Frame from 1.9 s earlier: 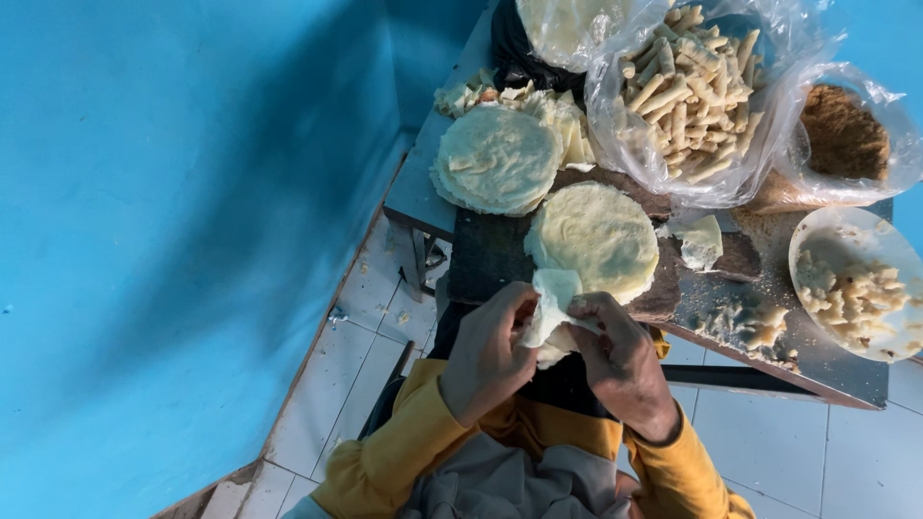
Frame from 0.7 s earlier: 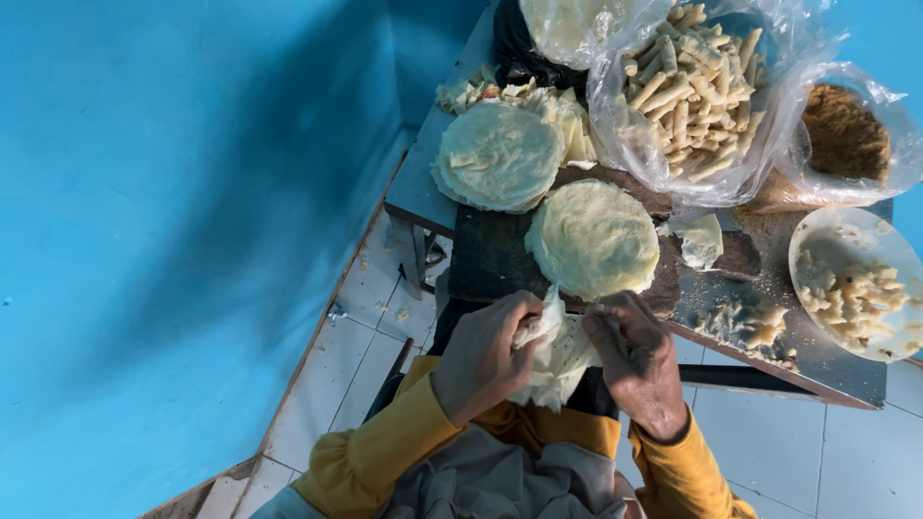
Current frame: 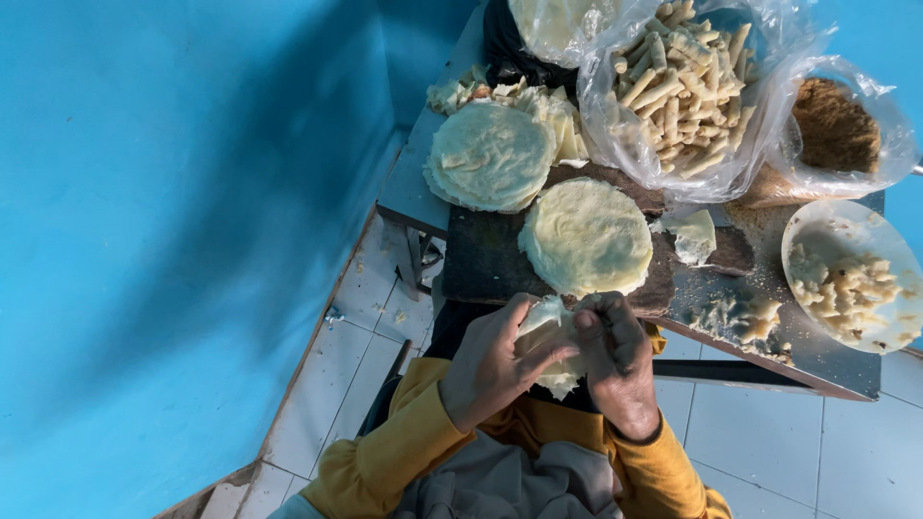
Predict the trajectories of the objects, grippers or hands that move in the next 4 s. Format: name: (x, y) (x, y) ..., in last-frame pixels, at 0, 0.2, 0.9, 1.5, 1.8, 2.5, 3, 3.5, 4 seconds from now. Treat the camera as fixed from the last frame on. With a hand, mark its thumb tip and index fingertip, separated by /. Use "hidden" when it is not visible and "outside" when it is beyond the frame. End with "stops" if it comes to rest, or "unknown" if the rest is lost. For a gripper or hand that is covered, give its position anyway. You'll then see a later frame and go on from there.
torn thin pastry wrapper: (552, 346) (559, 345) (558, 339) (489, 286) (560, 317) (587, 334) (597, 246) (589, 238) (589, 238)
torn strip of pastry wrapper: hidden hidden hidden hidden hidden hidden (539, 290) (502, 67) (502, 67)
left hand: (561, 338)/(549, 317) (551, 328)/(544, 316) (552, 329)/(549, 319) (469, 269)/(479, 271) (553, 297)/(562, 295) (553, 305)/(557, 311) (576, 204)/(570, 202) (558, 214)/(550, 198) (549, 297)/(531, 279)
right hand: (588, 317)/(582, 314) (593, 310)/(588, 309) (590, 313)/(590, 312) (678, 304)/(671, 308) (590, 331)/(606, 312) (635, 337)/(628, 329) (630, 222)/(631, 217) (648, 231)/(658, 207) (573, 264)/(566, 230)

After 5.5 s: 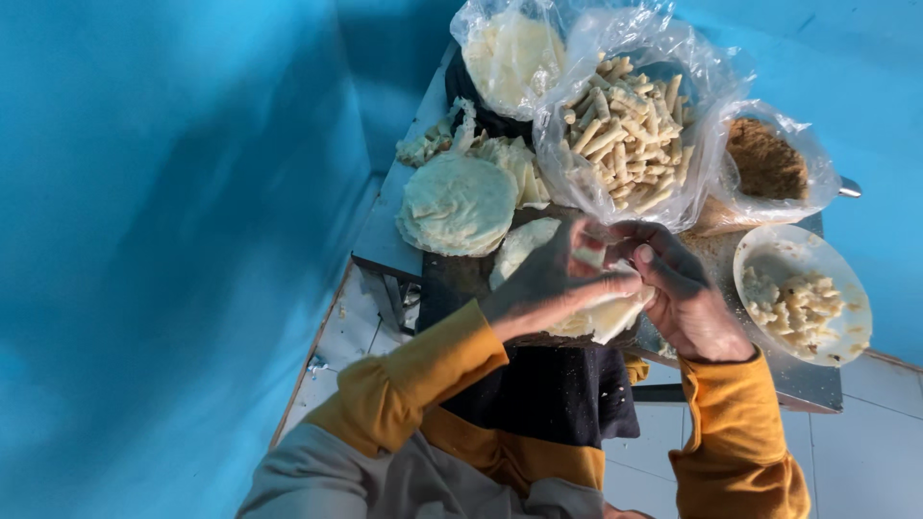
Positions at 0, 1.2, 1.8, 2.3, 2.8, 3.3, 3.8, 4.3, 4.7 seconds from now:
torn thin pastry wrapper: (598, 296) (564, 314) (501, 156) stops
round pale pastry wrapper: hidden hidden (461, 202) (458, 192) (552, 118) (559, 299) (602, 358) (574, 368) (572, 370)
left hand: (625, 286)/(603, 244) (553, 275)/(553, 270) (429, 208)/(437, 192) (427, 210)/(430, 205) (464, 238)/(469, 216) (548, 294)/(544, 269) (564, 380)/(534, 311) (541, 368)/(556, 352) (545, 381)/(560, 347)
right hand: (645, 252)/(615, 234) (598, 297)/(586, 271) (491, 225)/(477, 193) (456, 234)/(463, 214) (585, 108)/(575, 92) (620, 298)/(607, 279) (640, 349)/(645, 331) (593, 410)/(596, 390) (585, 404)/(586, 390)

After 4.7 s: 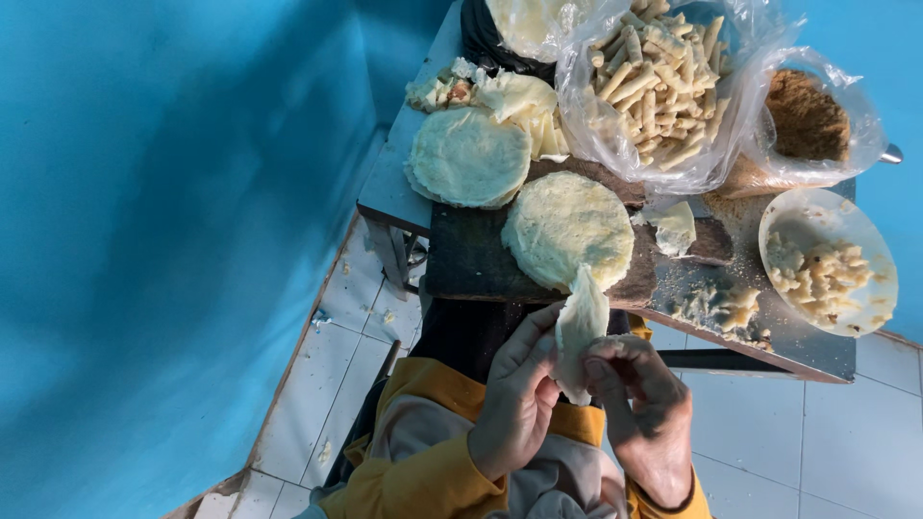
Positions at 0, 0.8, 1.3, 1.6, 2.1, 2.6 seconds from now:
round pale pastry wrapper: (580, 332) (585, 351) (584, 352) (578, 349) (573, 355) (515, 345)
round yellowish pastry wrapper: hidden hidden hidden hidden (606, 341) (669, 367)
left hand: (552, 342)/(568, 309) (564, 361)/(565, 352) (563, 360)/(565, 352) (565, 367)/(563, 347) (555, 358)/(563, 350) (490, 308)/(508, 302)
right hand: (591, 366)/(593, 353) (591, 373)/(584, 362) (596, 370)/(593, 359) (603, 375)/(609, 360) (602, 361)/(615, 339) (717, 352)/(727, 335)

